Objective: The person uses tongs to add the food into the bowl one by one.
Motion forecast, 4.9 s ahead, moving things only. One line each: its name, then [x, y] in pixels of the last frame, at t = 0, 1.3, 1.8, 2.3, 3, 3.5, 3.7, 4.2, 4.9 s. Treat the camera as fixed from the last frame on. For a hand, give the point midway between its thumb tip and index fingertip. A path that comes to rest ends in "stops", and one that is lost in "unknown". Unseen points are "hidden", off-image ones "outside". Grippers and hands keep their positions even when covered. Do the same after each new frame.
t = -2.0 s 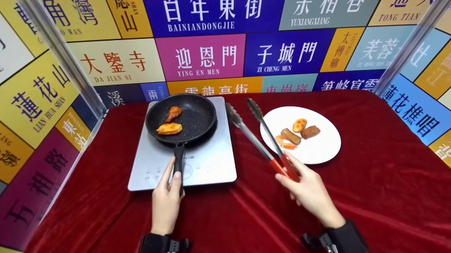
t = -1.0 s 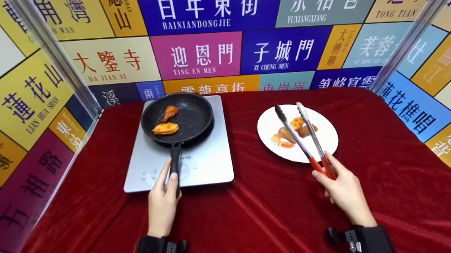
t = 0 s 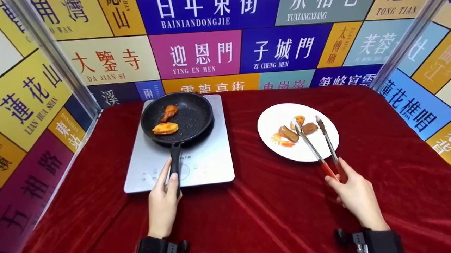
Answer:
metal tongs with red handles: [322, 150] [324, 151] [327, 150] [331, 150] [325, 152] [326, 152] [326, 152] [328, 152] [332, 151]
dark reddish-brown meat piece: [309, 129] [309, 129] [309, 129] [309, 129] [309, 129] [313, 133] [313, 134] [312, 137] [314, 138]
right hand: [336, 162] [339, 163] [340, 161] [342, 161] [340, 164] [339, 164] [339, 165] [340, 165] [346, 163]

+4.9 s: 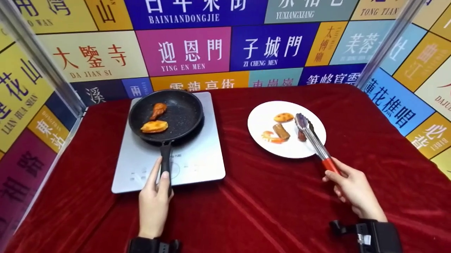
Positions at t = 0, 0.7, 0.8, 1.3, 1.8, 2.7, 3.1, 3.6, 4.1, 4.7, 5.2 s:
metal tongs with red handles: [319, 147] [319, 144] [318, 144] [302, 140] [286, 136] [241, 126] [221, 121] [204, 121] [199, 118] [191, 114] [189, 113]
dark reddish-brown meat piece: [302, 134] [301, 131] [301, 129] [282, 126] [266, 120] [220, 110] [199, 109] [184, 110] [179, 109] [174, 108] [173, 109]
right hand: [332, 159] [331, 157] [330, 157] [314, 153] [297, 147] [255, 137] [236, 131] [219, 129] [213, 125] [207, 119] [206, 118]

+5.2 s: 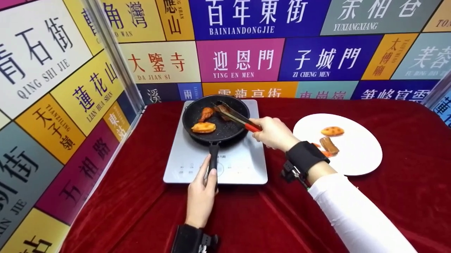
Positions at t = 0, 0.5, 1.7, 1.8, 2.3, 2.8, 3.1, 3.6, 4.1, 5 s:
metal tongs with red handles: [239, 118] [239, 117] [247, 126] [248, 127] [253, 138] [255, 144] [265, 144] [291, 144] [318, 151] [348, 162]
right hand: [254, 124] [256, 124] [265, 136] [266, 138] [271, 149] [275, 156] [284, 157] [309, 159] [336, 166] [366, 179]

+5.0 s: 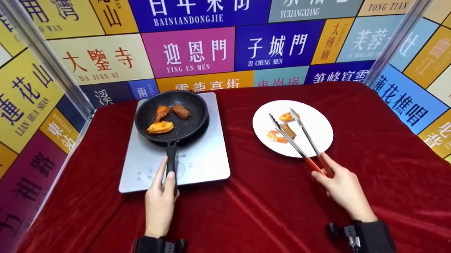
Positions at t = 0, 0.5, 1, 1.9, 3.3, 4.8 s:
metal tongs with red handles: [302, 145] [307, 146] [308, 149] [306, 152] [310, 150] [307, 147]

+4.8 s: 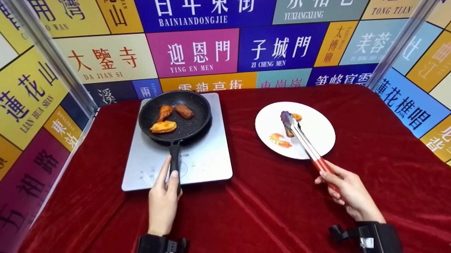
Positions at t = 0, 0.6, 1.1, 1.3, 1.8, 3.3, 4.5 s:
metal tongs with red handles: [309, 148] [294, 147] [280, 149] [272, 150] [256, 153] [219, 138] [205, 131]
light brown pork rib: [289, 129] [273, 129] [257, 130] [249, 131] [229, 136] [192, 126] [179, 123]
right hand: [325, 162] [313, 164] [300, 166] [293, 168] [277, 169] [241, 150] [224, 138]

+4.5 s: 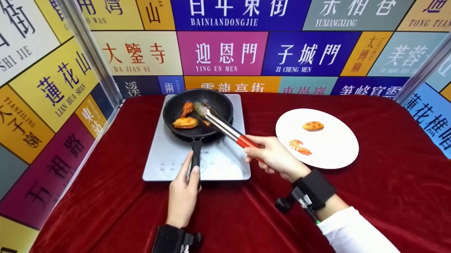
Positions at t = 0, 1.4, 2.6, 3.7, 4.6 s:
metal tongs with red handles: [228, 131] [218, 124] [220, 125] [240, 134] [280, 134]
right hand: [246, 140] [232, 131] [241, 134] [261, 148] [296, 151]

